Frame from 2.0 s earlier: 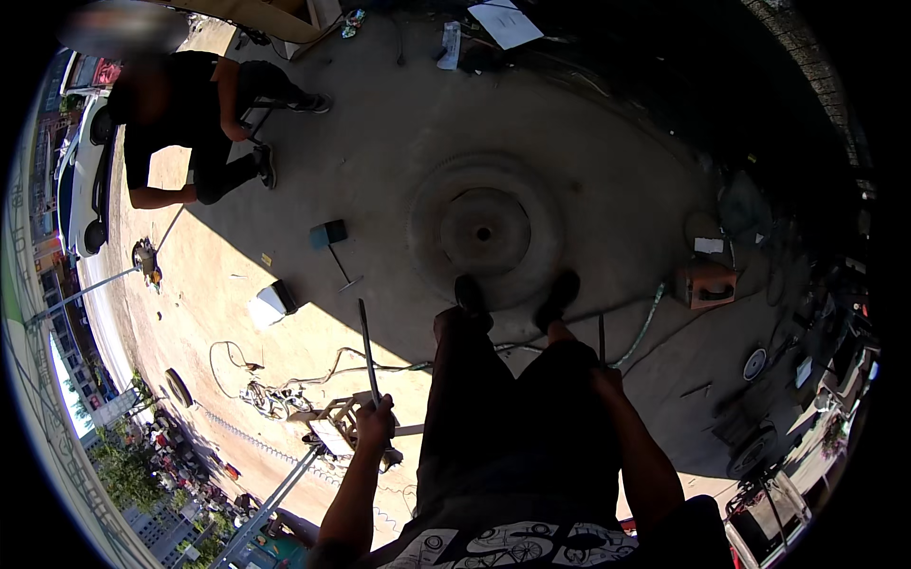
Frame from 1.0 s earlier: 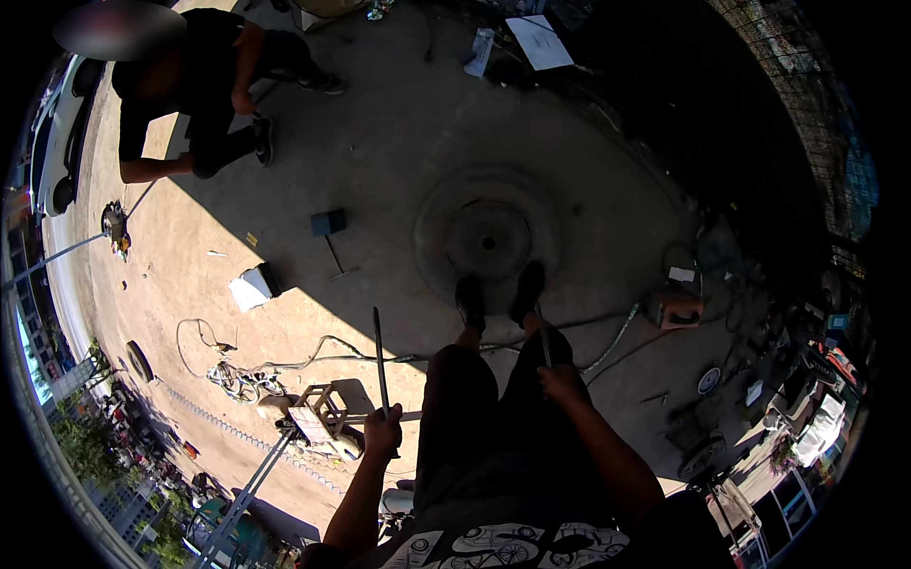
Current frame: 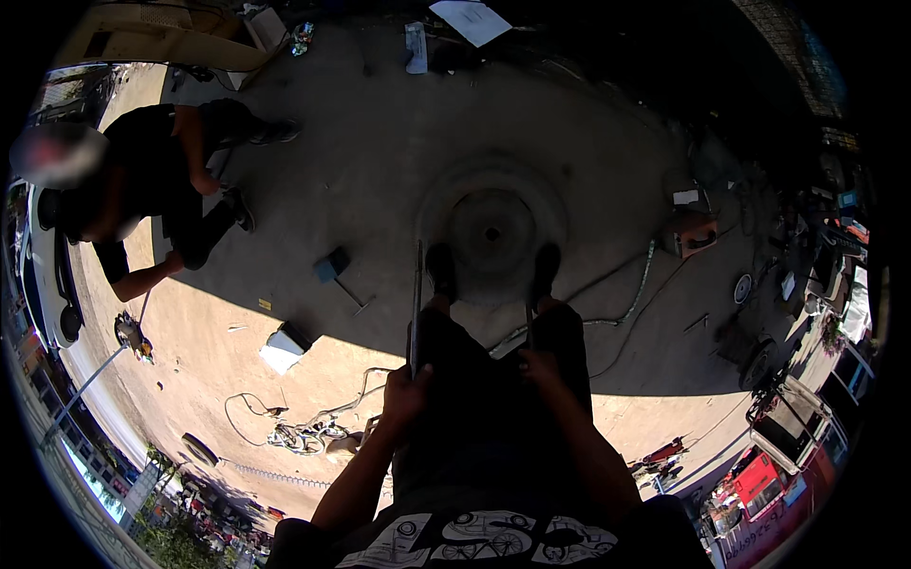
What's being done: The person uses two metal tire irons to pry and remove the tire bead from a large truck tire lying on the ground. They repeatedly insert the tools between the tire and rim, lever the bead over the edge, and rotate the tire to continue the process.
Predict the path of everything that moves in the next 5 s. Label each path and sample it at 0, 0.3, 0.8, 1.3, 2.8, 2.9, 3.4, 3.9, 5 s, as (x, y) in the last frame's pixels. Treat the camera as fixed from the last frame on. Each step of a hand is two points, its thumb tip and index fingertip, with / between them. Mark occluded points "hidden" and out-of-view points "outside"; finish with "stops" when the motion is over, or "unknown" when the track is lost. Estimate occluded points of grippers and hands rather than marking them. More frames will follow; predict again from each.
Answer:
longer metal tire iron: (416, 324) (413, 326) (499, 329) (554, 312) (547, 299) (530, 272) (569, 209) (522, 259) (275, 240)
shorter metal tire iron: (530, 331) (528, 338) (600, 323) (625, 313) (632, 260) (629, 244) (656, 248) (640, 263) (616, 278)
left hand: (429, 367)/(429, 382) (429, 367)/(425, 384) (516, 375)/(507, 389) (569, 354)/(562, 372) (563, 350)/(563, 370) (551, 331)/(550, 354) (586, 254)/(581, 277) (536, 310)/(529, 333) (290, 280)/(288, 298)
right hand: (519, 353)/(520, 360) (519, 354)/(519, 364) (589, 345)/(589, 356) (613, 339)/(613, 348) (632, 274)/(629, 274) (630, 261)/(628, 261) (658, 269)/(657, 273) (643, 291)/(638, 289) (614, 309)/(612, 310)

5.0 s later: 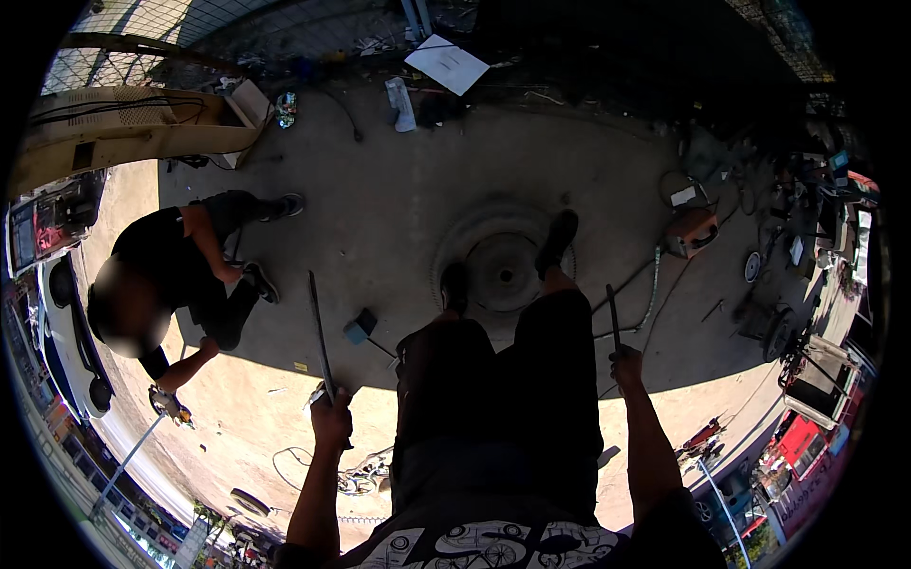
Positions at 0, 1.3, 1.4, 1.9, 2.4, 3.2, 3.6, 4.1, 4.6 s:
longer metal tire iron: (325, 358) (345, 383) (328, 388) (339, 396) (377, 359) (322, 399) (331, 383) (337, 392) (319, 406)
shorter metal tire iron: (615, 327) (610, 304) (600, 314) (593, 316) (621, 233) (585, 301) (572, 275) (564, 255) hidden
left hand: (345, 389)/(346, 402) (363, 403)/(369, 420) (348, 411)/(354, 427) (358, 421)/(362, 438) (402, 387)/(406, 401) (343, 420)/(349, 437) (353, 409)/(358, 425) (358, 416)/(364, 431) (335, 429)/(335, 445)
right hand: (615, 355)/(613, 356) (616, 334)/(612, 331) (606, 340)/(601, 338) (597, 342)/(601, 344) (632, 256)/(629, 258) (584, 321)/(582, 319) (586, 303)/(585, 305) (578, 283)/(573, 281) (568, 388)/(566, 392)

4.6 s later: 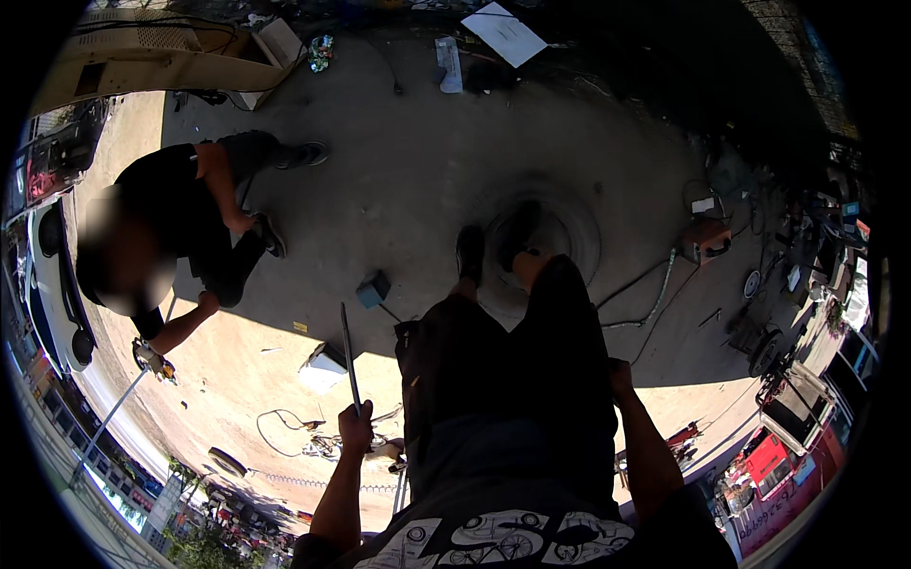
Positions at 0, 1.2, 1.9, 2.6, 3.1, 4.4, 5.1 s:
longer metal tire iron: (352, 376) (432, 339) (439, 312) (447, 262) (478, 299) (520, 302) (476, 304)
shorter metal tire iron: hidden (585, 415) (553, 429) (519, 421) (531, 436) (549, 403) (467, 319)
left hand: (369, 401)/(368, 419) (429, 371)/(417, 388) (429, 347)/(413, 356) (430, 297)/(411, 310) (455, 332)/(435, 348) (508, 328)/(494, 337) (476, 326)/(471, 332)
right hand: (602, 364)/(600, 367) (573, 431)/(574, 433) (541, 442)/(541, 444) (503, 438)/(502, 437) (514, 445)/(514, 445) (538, 412)/(535, 413) (481, 340)/(474, 336)

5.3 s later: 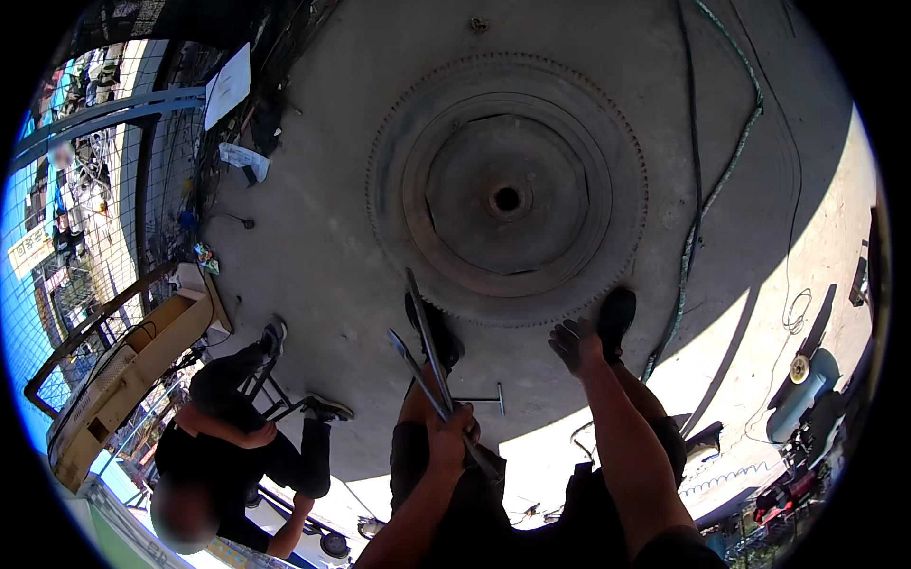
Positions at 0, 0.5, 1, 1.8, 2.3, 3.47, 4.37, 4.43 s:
truck tire on steel rim: (507, 195) (502, 180) (447, 188) (254, 69) (214, 245) (513, 206) stops
longer metal tire iron: (434, 363) (395, 309) (327, 357) (316, 397) (296, 450) (408, 389) hidden hidden
shorter metal tire iron: (437, 404) (391, 354) (337, 392) (335, 436) (321, 489) (422, 444) hidden hidden
left hand: (477, 405)/(469, 410) (425, 359)/(413, 375) (357, 386)/(355, 391) (351, 431)/(349, 435) (336, 483)/(341, 497) (453, 444)/(446, 453) unknown
right hand: (582, 320)/(566, 323) (580, 278)/(566, 268) (602, 325)/(581, 308) unknown

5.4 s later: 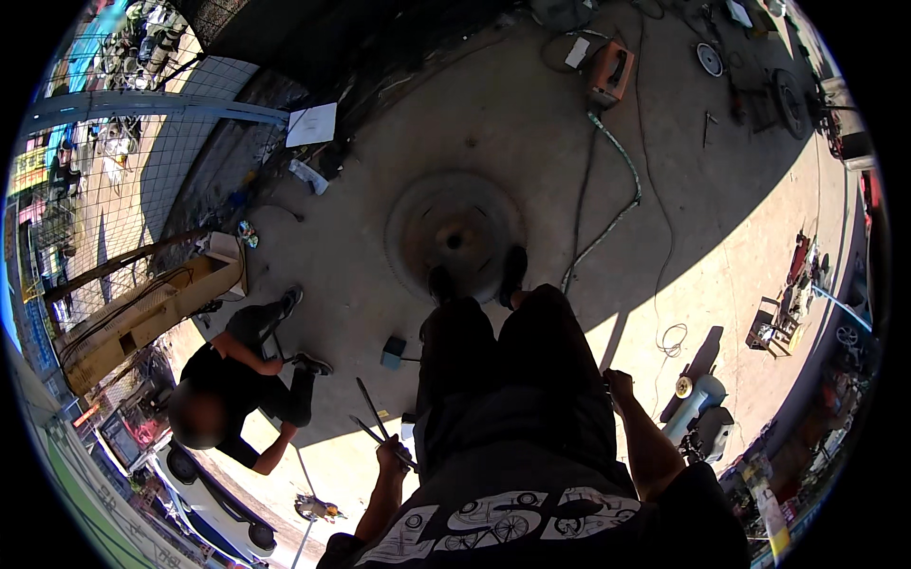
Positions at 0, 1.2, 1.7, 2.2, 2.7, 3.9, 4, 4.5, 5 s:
longer metal tire iron: (379, 420) (423, 419) (418, 409) (328, 400) (354, 415) (452, 391) (441, 389) (405, 397) (332, 397)
shorter metal tire iron: (382, 442) (417, 433) (416, 422) (331, 419) (353, 433) (450, 413) (439, 411) (400, 416) (333, 418)
left hand: (394, 435)/(394, 446) (444, 438)/(443, 441) (440, 424)/(442, 428) (344, 415)/(345, 421) (370, 433)/(375, 435) (469, 411)/(473, 416) (460, 411)/(464, 417) (421, 416)/(423, 421) (345, 415)/(343, 422)
right hand: (604, 371)/(599, 377) (623, 381)/(616, 382) (606, 368)/(604, 378) (552, 387)/(547, 391) (561, 382)/(559, 385) (640, 342)/(647, 347) (633, 342)/(632, 344) (605, 357)/(603, 360) (539, 402)/(543, 405)

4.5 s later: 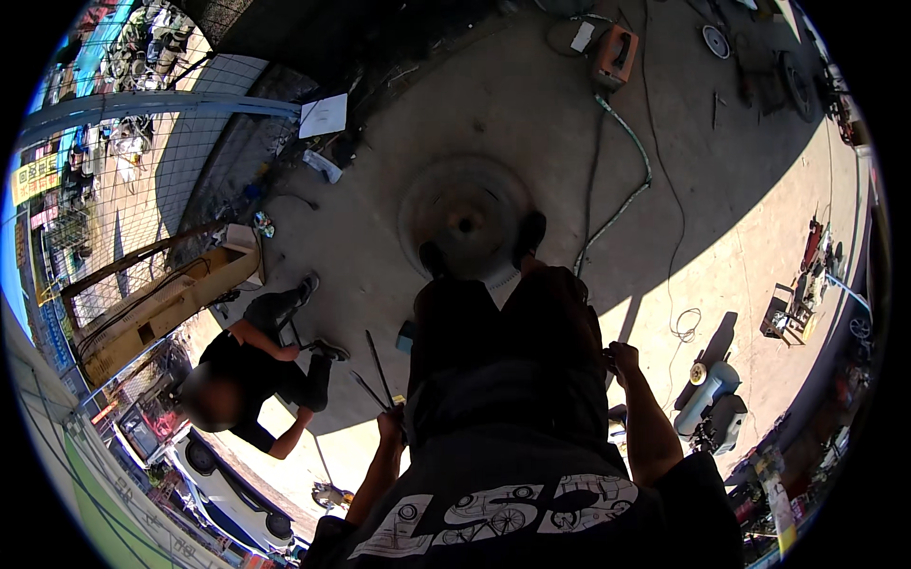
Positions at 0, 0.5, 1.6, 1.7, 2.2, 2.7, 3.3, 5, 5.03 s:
longer metal tire iron: (384, 380) (313, 379) (343, 348) (334, 349) (300, 368) (339, 387) (377, 329) (363, 252) (364, 247)
shorter metal tire iron: (379, 401) (314, 400) (344, 381) (336, 381) (305, 394) (345, 409) (378, 357) (373, 276) (376, 273)
left hand: (402, 401)/(403, 407) (327, 398)/(325, 406) (370, 382)/(368, 392) (358, 381)/(356, 391) (315, 388)/(312, 397) (358, 402)/(357, 409) (403, 348)/(409, 349) (389, 263)/(403, 262) (393, 260)/(407, 260)
right hand: (611, 343)/(608, 346) (536, 391)/(541, 395) (590, 230)/(590, 234) (570, 227)/(570, 231) (517, 313)/(527, 321) (513, 229)/(516, 234) (571, 108)/(575, 116) (379, 260)/(399, 272) (385, 260)/(405, 271)

